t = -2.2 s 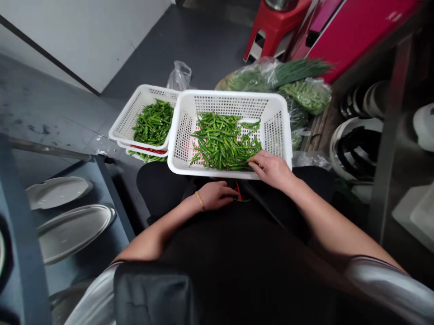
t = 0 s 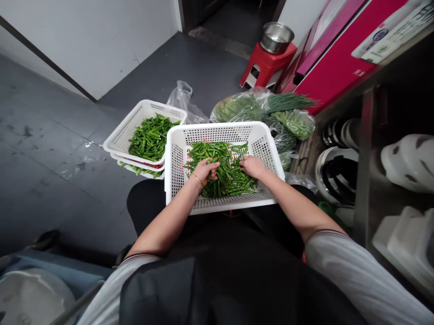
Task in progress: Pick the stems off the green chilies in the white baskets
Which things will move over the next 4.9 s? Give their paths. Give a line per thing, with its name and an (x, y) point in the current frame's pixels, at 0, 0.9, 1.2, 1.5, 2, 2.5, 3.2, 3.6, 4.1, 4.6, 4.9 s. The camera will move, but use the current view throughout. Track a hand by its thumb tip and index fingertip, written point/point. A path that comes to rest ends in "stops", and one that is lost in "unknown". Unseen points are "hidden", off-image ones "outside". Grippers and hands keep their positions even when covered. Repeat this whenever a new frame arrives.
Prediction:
bunch of green chilies: (211, 169) (222, 181) (225, 178) (215, 173) (216, 171) (203, 176) (207, 186) (205, 180) (214, 187) (204, 176) (218, 170)
left hand: (223, 163)/(214, 165) (233, 171)/(229, 174) (238, 177)/(234, 175) (226, 169)/(224, 166) (228, 169)/(223, 168) (218, 167)/(214, 170) (219, 172)/(217, 177) (215, 168)/(213, 169) (223, 175)/(218, 176) (211, 165)/(209, 166) (224, 176)/(224, 171)
right hand: (241, 168)/(243, 167) (235, 176)/(239, 176) (233, 178)/(237, 188) (235, 171)/(240, 172) (232, 188)/(240, 190) (229, 176)/(229, 170) (226, 194)/(225, 197) (232, 179)/(234, 176) (223, 184)/(225, 193) (219, 157)/(220, 158) (227, 170)/(228, 177)

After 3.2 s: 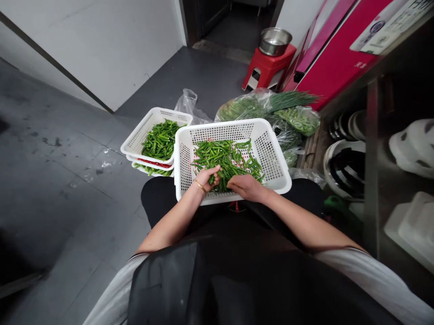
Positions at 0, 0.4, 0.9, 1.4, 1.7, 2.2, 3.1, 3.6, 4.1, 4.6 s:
bunch of green chilies: (212, 179) (210, 173) (218, 179) (209, 170) (222, 165) (211, 169) (213, 180) (210, 181) (214, 167) (222, 188)
left hand: (222, 165)/(220, 170) (219, 162)/(217, 163) (226, 167)/(221, 170) (215, 159)/(213, 161) (228, 169)/(227, 165) (218, 162)/(220, 160) (225, 169)/(222, 169) (221, 170)/(219, 171) (223, 165)/(222, 162) (228, 180)/(227, 180)
right hand: (229, 184)/(229, 189) (236, 175)/(238, 171) (226, 176)/(229, 185) (223, 154)/(224, 155) (230, 164)/(232, 171) (231, 153)/(236, 156) (239, 169)/(242, 169) (227, 169)/(231, 170) (219, 157)/(218, 159) (232, 168)/(235, 171)

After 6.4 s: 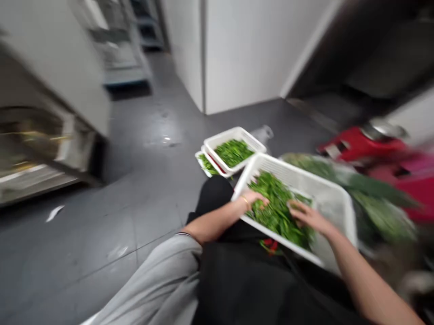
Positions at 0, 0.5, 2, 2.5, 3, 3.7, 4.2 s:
bunch of green chilies: (258, 206) (268, 198) hidden hidden hidden hidden hidden
bunch of green chilies: hidden hidden hidden hidden (286, 204) (275, 197) (281, 197)
left hand: (272, 199)/(267, 202) (278, 195)/(273, 193) unknown
right hand: (292, 213)/(288, 208) (293, 211)/(297, 213) (301, 222)/(303, 221) (304, 216)/(311, 223) (295, 214)/(292, 209) (282, 197)/(285, 196) (287, 190)/(286, 192)

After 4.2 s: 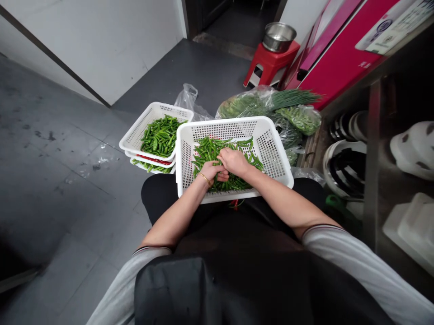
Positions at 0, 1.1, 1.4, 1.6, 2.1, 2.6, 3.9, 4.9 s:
bunch of green chilies: (217, 168) (214, 165) (214, 166) (213, 175) (202, 171) (205, 172) (204, 161) (208, 158)
left hand: (230, 168)/(224, 168) (226, 169)/(219, 166) (225, 159)/(217, 160) (225, 164)/(217, 166) (214, 168)/(207, 165) (212, 163)/(208, 166) (213, 166)/(208, 161) (222, 165)/(212, 159)
right hand: (220, 156)/(222, 156) (219, 164)/(222, 168) (218, 170)/(222, 177) (216, 184)/(221, 187) (219, 176)/(221, 176) (215, 164)/(217, 163) (216, 170)/(220, 166) (234, 175)/(241, 176)

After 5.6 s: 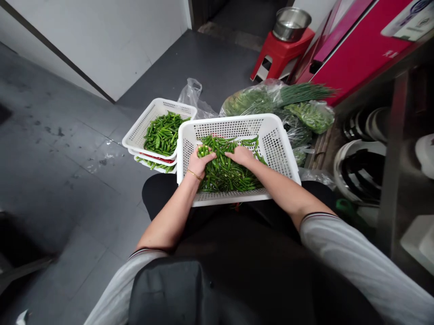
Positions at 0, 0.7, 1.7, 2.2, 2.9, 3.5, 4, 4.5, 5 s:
bunch of green chilies: (204, 152) (216, 164) (204, 165) (209, 168) (209, 162) hidden hidden hidden hidden
bunch of green chilies: hidden hidden hidden hidden hidden hidden (211, 162) (187, 156) (194, 159)
left hand: (219, 155)/(210, 151) (230, 172)/(224, 166) (214, 167)/(208, 165) (212, 159)/(207, 157) (215, 160)/(213, 155) (167, 122)/(166, 122) (223, 164)/(214, 168) (202, 156)/(194, 160) (208, 160)/(203, 167)
right hand: (228, 155)/(235, 157) (221, 165)/(227, 166) (206, 148)/(208, 145) (219, 175)/(222, 175) (215, 147)/(217, 149) (207, 165)/(213, 163) (217, 165)/(221, 168) (215, 177)/(213, 171) (219, 173)/(220, 169)

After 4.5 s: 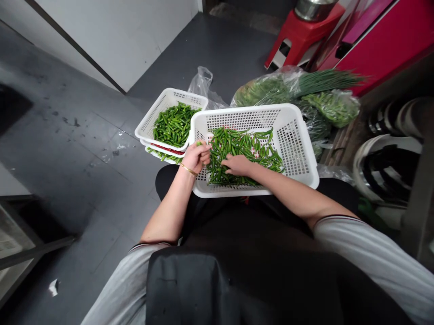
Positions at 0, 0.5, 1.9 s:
bunch of green chilies: (201, 146) (206, 150) (212, 160)
left hand: (216, 146)/(207, 150) (220, 151)/(214, 158) (217, 160)/(218, 163)
right hand: (225, 170)/(224, 163) (230, 165)/(231, 161) (223, 154)/(229, 165)

